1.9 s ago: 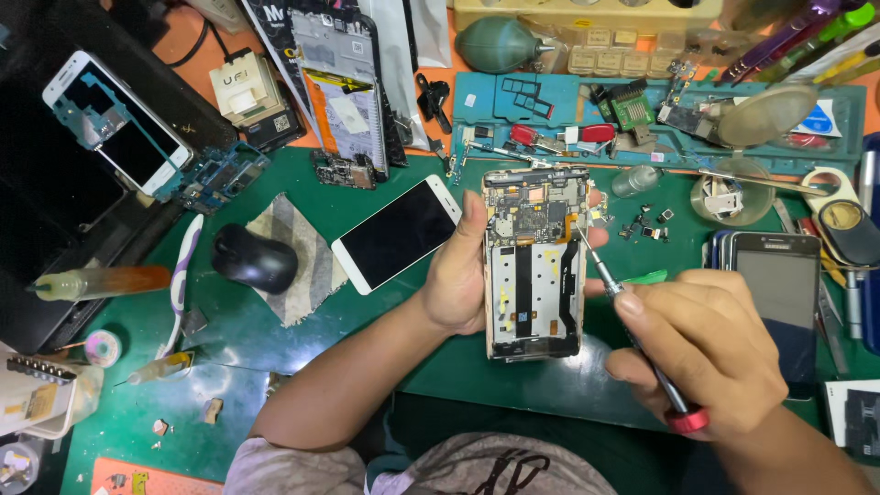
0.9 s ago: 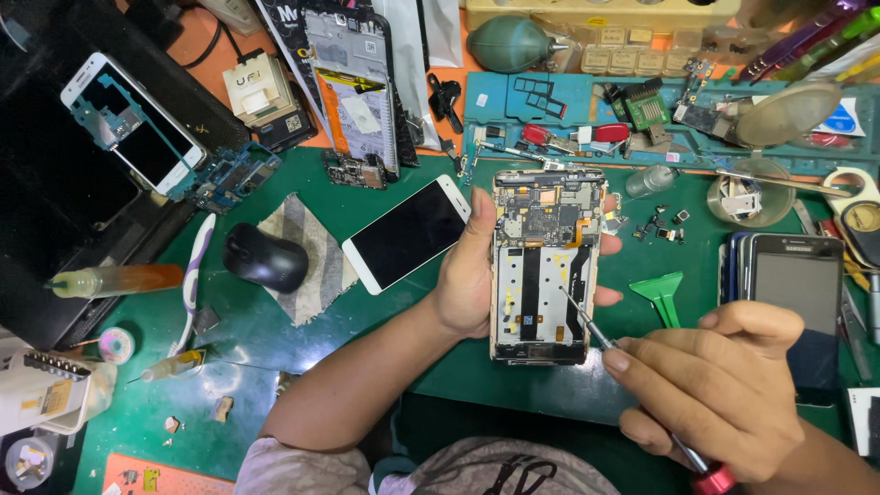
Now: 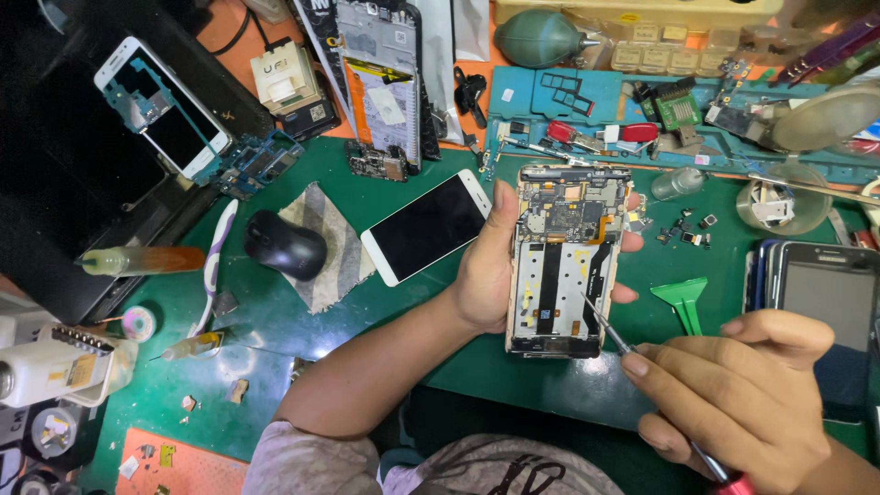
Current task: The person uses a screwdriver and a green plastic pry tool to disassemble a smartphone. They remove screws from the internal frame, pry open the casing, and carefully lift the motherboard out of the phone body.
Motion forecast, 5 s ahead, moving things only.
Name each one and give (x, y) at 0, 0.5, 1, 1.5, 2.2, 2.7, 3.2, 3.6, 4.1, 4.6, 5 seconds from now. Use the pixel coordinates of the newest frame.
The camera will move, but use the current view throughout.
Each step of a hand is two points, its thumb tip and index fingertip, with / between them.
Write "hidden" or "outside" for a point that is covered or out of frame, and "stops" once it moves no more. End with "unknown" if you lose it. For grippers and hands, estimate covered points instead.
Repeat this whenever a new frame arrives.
opened smartphone with exposed motherboard: (565, 260) (558, 252) (558, 257) (564, 264) (568, 270) (568, 272) (579, 275) (572, 323) (563, 342) (591, 311) (583, 310)
precision screwdriver with red cap: (657, 395) (654, 396) (681, 391) (714, 352) (720, 343) (719, 339) (754, 316) (715, 366) (658, 392) (624, 360) (620, 359)
left hand: (501, 183)/(622, 196) (487, 178)/(608, 181) (481, 182)/(615, 188) (499, 189)/(621, 199) (512, 198)/(628, 217) (516, 207)/(620, 220) (542, 225)/(617, 223) (613, 276)/(588, 231) (595, 362)/(601, 285) (574, 343)/(619, 257) (565, 336)/(618, 242)
right hand: (652, 415)/(633, 361) (645, 420)/(632, 365) (675, 406)/(651, 358) (713, 366)/(696, 316) (713, 360)/(698, 311) (713, 355)/(695, 302) (715, 309)/(745, 296) (691, 380)/(697, 351) (647, 404)/(671, 398) (662, 383)/(646, 374) (633, 377)/(647, 364)

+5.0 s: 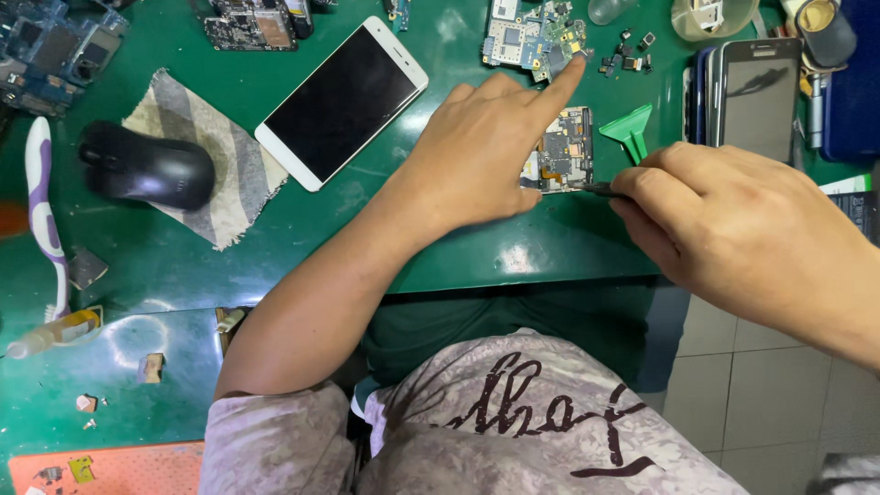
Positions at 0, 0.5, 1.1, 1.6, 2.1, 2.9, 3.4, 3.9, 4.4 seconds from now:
opened smartphone with exposed motherboard: (550, 157) (548, 154) (552, 156) (554, 154) (554, 156) (579, 155) (589, 169) (586, 172) (595, 173)
precision screwdriver with red cap: (605, 190) (603, 189) (629, 187) (623, 190) (633, 192) hidden hidden hidden hidden
left hand: (532, 195)/(581, 59) (534, 193)/(580, 56) (534, 198)/(586, 54) (531, 196)/(587, 53) (536, 200)/(586, 56) (598, 207)/(619, 103) (603, 193)/(626, 161) (602, 198)/(622, 152) (612, 195)/(634, 160)
right hand: (622, 204)/(635, 185) (623, 203)/(635, 183) (647, 196)/(664, 187) (635, 201)/(664, 193) (618, 212)/(649, 161) (670, 200)/(653, 192) (645, 201)/(648, 168) (696, 206)/(656, 175) (709, 201)/(686, 210)

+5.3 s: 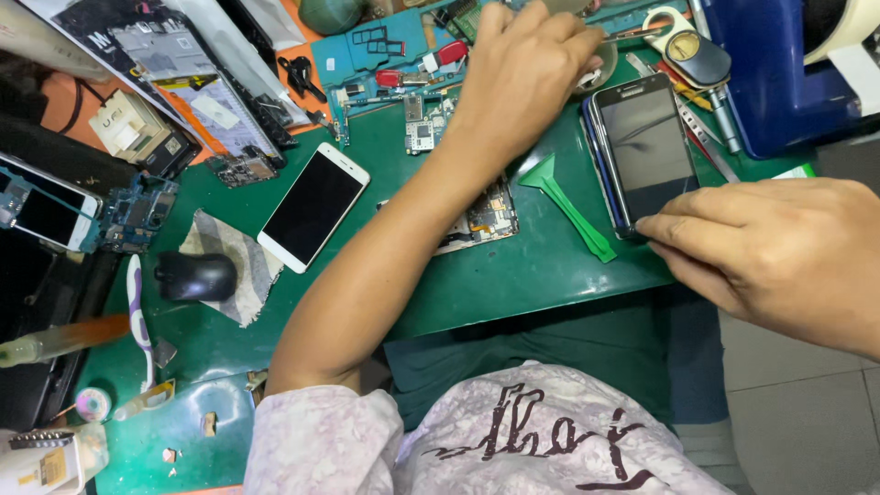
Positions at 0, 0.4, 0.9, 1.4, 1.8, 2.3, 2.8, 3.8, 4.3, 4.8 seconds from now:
opened smartphone with exposed motherboard: (474, 220) (472, 202) (465, 205) (464, 208) (461, 208) (463, 211) (456, 219) (467, 222) stops
precision screwdriver with red cap: (635, 238) (539, 198) (514, 200) (512, 204) (511, 202) (506, 210) stops
left hand: (599, 58)/(594, 39) (492, 222)/(489, 163) (492, 242)/(480, 167) (493, 241)/(479, 167) (494, 250)/(479, 167) (490, 248)/(478, 171) (486, 250)/(474, 177) (496, 235)/(490, 199) (498, 232)/(497, 197) (498, 220)/(496, 205)
right hand: (654, 242)/(642, 221) (569, 209)/(561, 197) (544, 210)/(540, 197) (530, 206)/(557, 206) (532, 205)/(556, 205) (561, 210)/(559, 206) (515, 211)/(482, 195) (514, 227)/(526, 199) (551, 212)/(528, 204) (560, 209)/(547, 216)

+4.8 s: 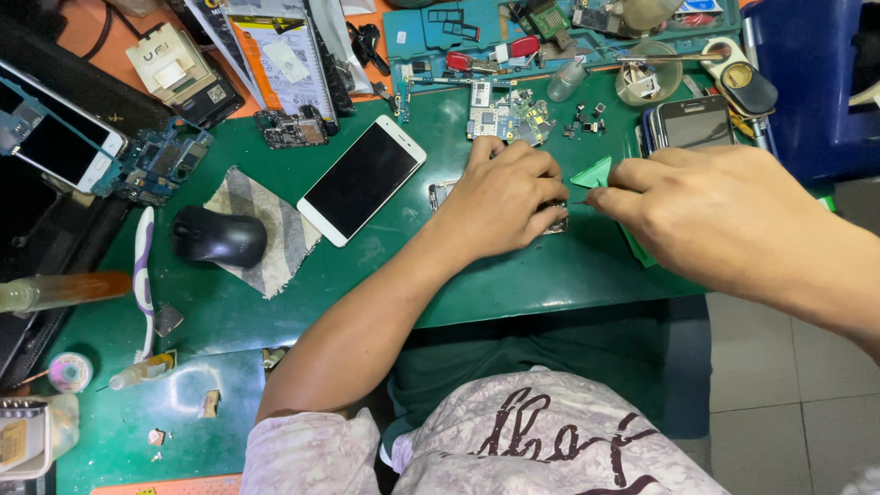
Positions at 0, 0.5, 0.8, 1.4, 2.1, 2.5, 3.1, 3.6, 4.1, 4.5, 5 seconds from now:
opened smartphone with exposed motherboard: (547, 210) (541, 201) (541, 199) (540, 206) (538, 204) (540, 202) (549, 211) (555, 213) (566, 208) (567, 188) (539, 192)
precision screwdriver with red cap: (583, 202) (591, 186) (589, 186) (583, 188) (576, 190) (575, 188) (583, 193) (604, 188) (733, 235) (640, 176) (585, 168)
left hand: (566, 213)/(563, 199) (559, 249)/(556, 164) (558, 248)/(555, 164) (554, 248)/(553, 166) (553, 248)/(548, 168) (566, 227)/(550, 169) (562, 204)/(557, 183) (574, 193)/(565, 188) (671, 62)/(672, 74) (569, 220)/(562, 161) (542, 241)/(539, 156)
right hand: (643, 205)/(628, 211) (612, 193)/(611, 182) (613, 190)/(621, 186) (615, 191)/(584, 177) (579, 207)/(586, 168) (591, 198)/(608, 170) (584, 205)/(605, 172) (657, 194)/(633, 193) (753, 240)/(744, 221) (658, 184)/(650, 172) (608, 174)/(599, 158)

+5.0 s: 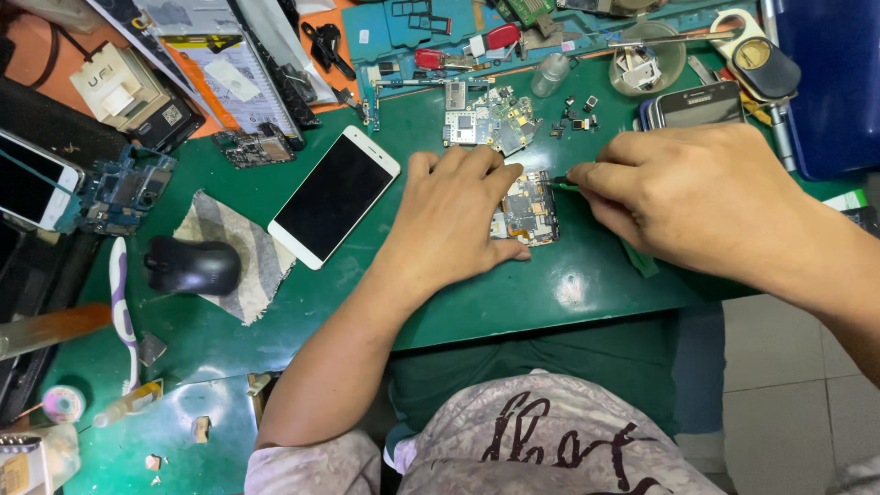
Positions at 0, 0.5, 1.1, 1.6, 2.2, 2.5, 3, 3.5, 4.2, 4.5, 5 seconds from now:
opened smartphone with exposed motherboard: (517, 213) (514, 214) (510, 217) (515, 225) (511, 229) stops
precision screwdriver with red cap: (567, 184) (547, 183) (547, 182) (547, 181) (536, 180) stops
left hand: (526, 260)/(519, 167) (525, 260)/(513, 176) (539, 238)/(512, 182) (522, 215)/(526, 180) (521, 201)/(523, 175) (528, 198)/(519, 176) (526, 200)/(516, 178) (526, 200)/(516, 178) (528, 197)/(509, 186) (524, 200)/(519, 184) (525, 198)/(516, 182)
right hand: (592, 191)/(583, 173) (583, 192)/(587, 192) (578, 174)/(584, 167) (540, 199)/(585, 165) (585, 177)/(603, 185) (572, 169)/(605, 176) (563, 171)/(593, 172) (564, 174)/(590, 170) (525, 176)/(556, 134) (567, 178)/(547, 175) (541, 166)/(581, 146)

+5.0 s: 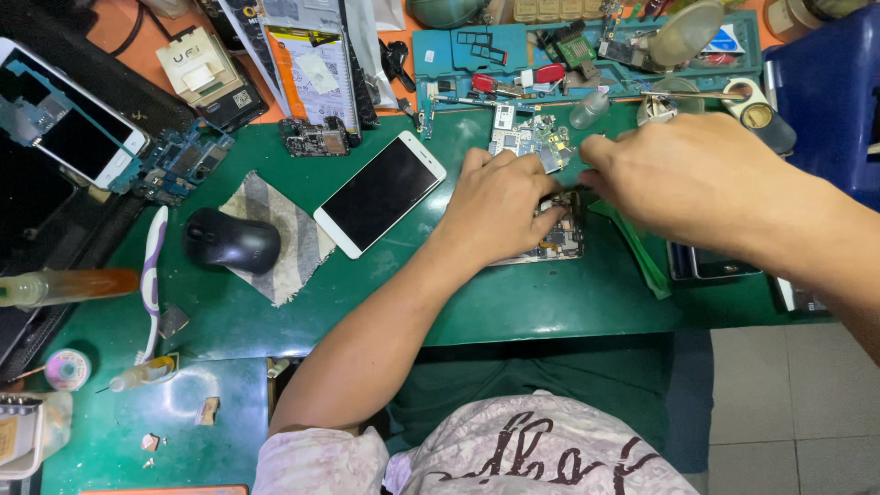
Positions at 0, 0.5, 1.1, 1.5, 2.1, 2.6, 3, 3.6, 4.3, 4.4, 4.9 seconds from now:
opened smartphone with exposed motherboard: (550, 237) (553, 236) (556, 235) (571, 234) (563, 238) (554, 237) (550, 238) (551, 239) (561, 242) (574, 242) (591, 240)
precision screwdriver with red cap: (577, 188) (583, 194) (666, 264) (683, 246) (625, 207) (602, 202) (599, 202) (627, 220) (666, 245) (683, 249) (834, 211)
left hand: (563, 211)/(553, 197) (569, 208)/(554, 195) (574, 200)/(565, 194) (580, 197)/(577, 193) (569, 195)/(573, 194) (562, 196)/(566, 193) (560, 197)/(565, 194) (561, 196)/(555, 199) (578, 202)/(569, 199) (591, 206)/(587, 181) (715, 159)/(709, 154)
right hand: (588, 180)/(623, 167) (591, 207)/(595, 179) (665, 269)/(674, 261) (682, 249)/(686, 238) (632, 214)/(634, 201) (616, 213)/(621, 202) (614, 211)/(617, 200) (618, 210)/(607, 204) (669, 252)/(670, 243) (689, 255)/(687, 245) (829, 208)/(837, 201)

